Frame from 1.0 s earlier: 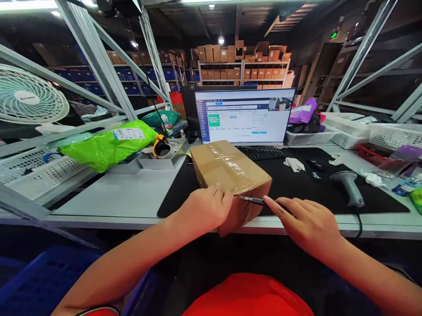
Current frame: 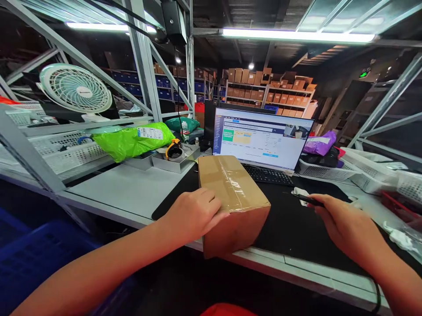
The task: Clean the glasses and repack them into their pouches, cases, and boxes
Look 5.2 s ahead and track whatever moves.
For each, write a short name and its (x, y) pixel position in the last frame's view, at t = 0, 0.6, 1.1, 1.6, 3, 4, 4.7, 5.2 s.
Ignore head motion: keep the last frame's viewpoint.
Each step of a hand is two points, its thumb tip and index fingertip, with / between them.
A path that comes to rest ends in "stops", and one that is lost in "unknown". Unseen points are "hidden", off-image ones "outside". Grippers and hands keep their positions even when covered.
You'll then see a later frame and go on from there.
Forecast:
brown cardboard shipping box: (233, 204) (212, 184) (215, 187) (219, 191) (178, 203) (189, 201) (185, 202) (188, 206)
black utility knife: (309, 199) (236, 193) (229, 190) (255, 187) (182, 181) (205, 165) (202, 176) (183, 194)
left hand: (225, 210)/(214, 208) (196, 184)/(192, 187) (204, 192)/(199, 191) (206, 196)/(203, 197) (149, 204)/(158, 193) (162, 208)/(160, 196) (161, 204)/(168, 192) (166, 206)/(172, 195)
right hand: (316, 208)/(309, 201) (257, 200)/(240, 189) (251, 196)/(234, 185) (280, 195)/(257, 185) (195, 167)/(185, 177) (207, 189)/(204, 158) (203, 177)/(195, 172) (185, 184)/(191, 183)

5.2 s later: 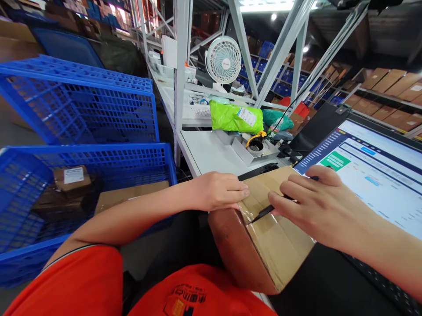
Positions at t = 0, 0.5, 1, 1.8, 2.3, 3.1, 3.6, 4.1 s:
brown cardboard shipping box: (262, 230) (266, 229) (276, 221) (278, 216) (275, 220) (279, 225) (263, 209) (263, 185)
black utility knife: (265, 212) (278, 209) (296, 189) (333, 174) (324, 183) (332, 187) (334, 187) (338, 196)
left hand: (242, 210)/(250, 199) (242, 212)/(251, 200) (240, 206)/(256, 193) (235, 201)/(257, 191) (242, 203)/(263, 190) (268, 207)/(267, 192) (247, 150)/(238, 146) (263, 136)/(251, 127)
right hand: (277, 206)/(280, 206) (289, 198)/(295, 201) (302, 182)/(309, 185) (334, 171)/(331, 176) (314, 194)/(308, 172) (315, 196)/(317, 180) (315, 194)/(321, 185) (328, 207)/(323, 184)

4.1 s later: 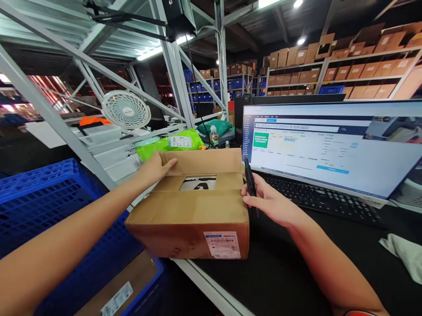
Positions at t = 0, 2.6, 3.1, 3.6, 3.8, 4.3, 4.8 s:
brown cardboard shipping box: (194, 209) (188, 211) (190, 214) (192, 218) (194, 225) (183, 222) (195, 215)
black utility knife: (250, 180) (276, 186) outside hidden hidden hidden hidden
left hand: (180, 161)/(169, 157) (180, 254)/(184, 256) unknown
right hand: (242, 197)/(239, 175) (281, 197)/(280, 193) (420, 248)/outside (339, 204)/(334, 198) (251, 244)/(230, 226) (237, 209)/(241, 214) (241, 249)/(253, 242)

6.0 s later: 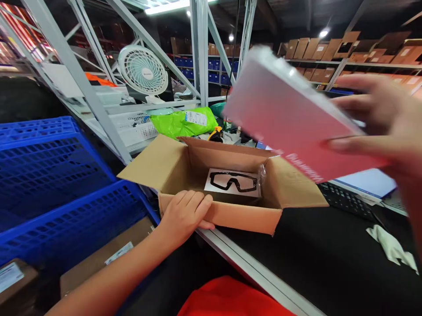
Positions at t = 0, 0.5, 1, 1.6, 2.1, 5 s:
brown cardboard shipping box: (221, 186) (212, 189) (213, 195) (212, 205) (206, 203) hidden
silver-pink glasses box with goggles print: (300, 118) (337, 208) (359, 259) stops
silver-pink glasses box with goggles print: (233, 185) (233, 185) (233, 185) (225, 195) (247, 161) (285, 213)
left hand: (219, 221)/(208, 200) (224, 229)/(215, 213) (238, 237)/(230, 218) (235, 240)/(218, 217) (221, 223)/(208, 197) unknown

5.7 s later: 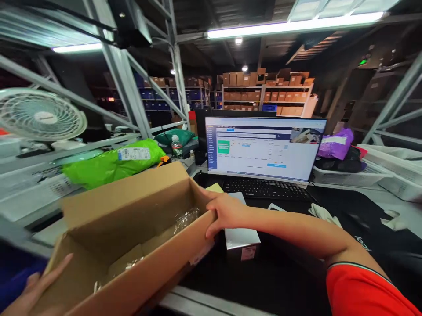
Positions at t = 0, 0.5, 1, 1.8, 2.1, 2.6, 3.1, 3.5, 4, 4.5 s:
brown cardboard shipping box: (135, 246) (11, 258) (7, 241) (85, 219) stops
silver-pink glasses box with goggles print: (277, 209) (277, 209) (298, 242) (291, 234) (290, 234) (292, 235) (267, 212) (259, 217) (248, 210) (235, 229)
silver-pink glasses box with goggles print: (241, 230) (241, 230) (241, 230) (239, 219) (239, 220) (195, 210) (175, 209) stops
right hand: (207, 244)/(213, 223) (229, 219)/(221, 207) (271, 232)/(266, 220) (301, 252)/(296, 215) (297, 250)/(292, 214) (296, 249)/(291, 215) (279, 222)/(266, 187) (265, 225)/(256, 194) (261, 230)/(261, 195) (265, 225)/(255, 206)

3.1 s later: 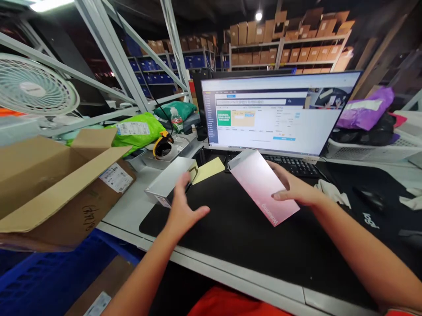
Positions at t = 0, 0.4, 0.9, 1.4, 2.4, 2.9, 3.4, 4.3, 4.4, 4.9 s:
silver-pink glasses box with goggles print: (264, 186) (255, 191) (244, 184) (230, 201) (235, 201) (236, 204) (200, 186) (205, 177) (205, 178) (203, 174)
silver inner box tray: hidden hidden hidden hidden hidden (283, 195) (284, 207) (274, 197) (276, 199) (262, 231)
left hand: (208, 204)/(184, 172) (240, 199)/(227, 171) (238, 208)/(228, 178) (215, 221)/(213, 186) (215, 224)/(206, 186) (217, 223)/(210, 191) (193, 202)/(181, 164) (210, 181)/(199, 158) (206, 181)/(196, 160) (207, 173)/(194, 160)
right hand: (273, 197)/(265, 161) (259, 199)/(253, 168) (255, 203)/(258, 168) (260, 198)/(251, 180) (254, 199)/(261, 204) (289, 191)/(299, 202) (318, 225)/(305, 203) (287, 212)/(300, 186) (289, 216)/(303, 186) (286, 270)/(278, 295)

